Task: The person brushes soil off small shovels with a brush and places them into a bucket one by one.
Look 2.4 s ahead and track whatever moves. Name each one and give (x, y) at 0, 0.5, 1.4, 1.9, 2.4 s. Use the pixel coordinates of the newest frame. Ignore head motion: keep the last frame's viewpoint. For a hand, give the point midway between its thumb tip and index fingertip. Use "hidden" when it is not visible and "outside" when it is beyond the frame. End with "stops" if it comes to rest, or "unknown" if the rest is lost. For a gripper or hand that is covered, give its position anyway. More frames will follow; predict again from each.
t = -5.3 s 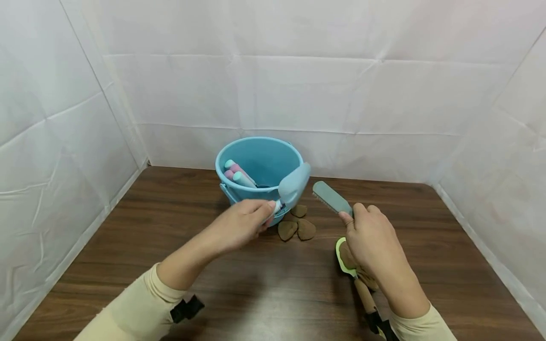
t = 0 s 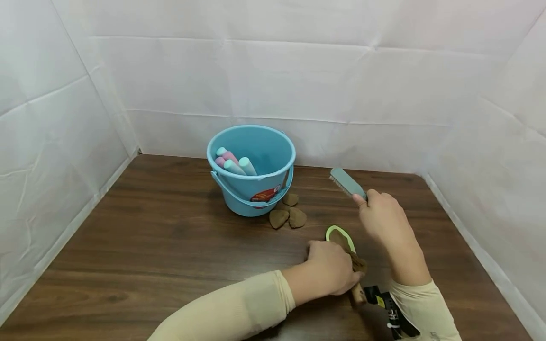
green shovel with wooden handle: (346, 262) (346, 263) (345, 251) (329, 242) hidden
large flat brown soil piece: (340, 241) (354, 246) (362, 253) (345, 244) hidden
small brown soil clump: (359, 264) (358, 269) (353, 263) (335, 254) hidden
left hand: (351, 270) (345, 272) (339, 252) (321, 241) unknown

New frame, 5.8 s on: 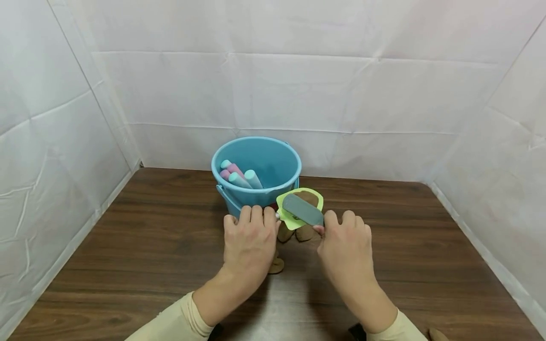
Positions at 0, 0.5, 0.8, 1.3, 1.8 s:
gray-green brush: (309, 214) (325, 202) (299, 220) (317, 207) hidden
right hand: (323, 228) (333, 221) (314, 235) (331, 222) unknown

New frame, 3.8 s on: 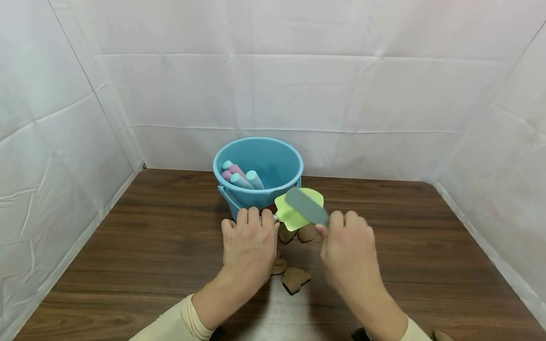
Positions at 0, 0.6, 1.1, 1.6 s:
gray-green brush: (313, 210) (338, 198) (303, 220) hidden
right hand: (327, 227) (350, 217) (322, 233) unknown

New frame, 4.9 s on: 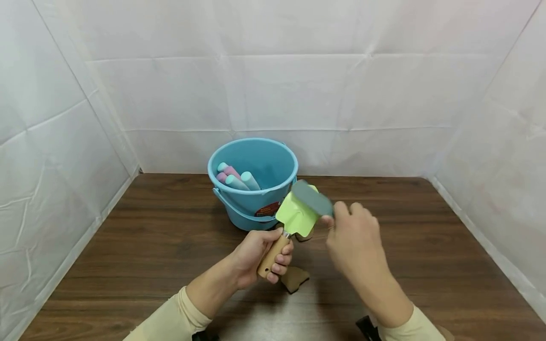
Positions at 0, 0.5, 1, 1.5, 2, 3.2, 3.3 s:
green shovel with wooden handle: (286, 234) (286, 232) (291, 238) (287, 234) (291, 240) (295, 244) hidden
gray-green brush: (318, 202) (306, 212) (336, 193) (295, 223) (339, 199) (333, 199) hidden
left hand: (286, 238) (286, 236) (289, 241) (287, 237) (291, 241) (293, 247) unknown
right hand: (331, 218) (321, 226) (345, 209) (313, 235) (347, 211) (344, 217) unknown

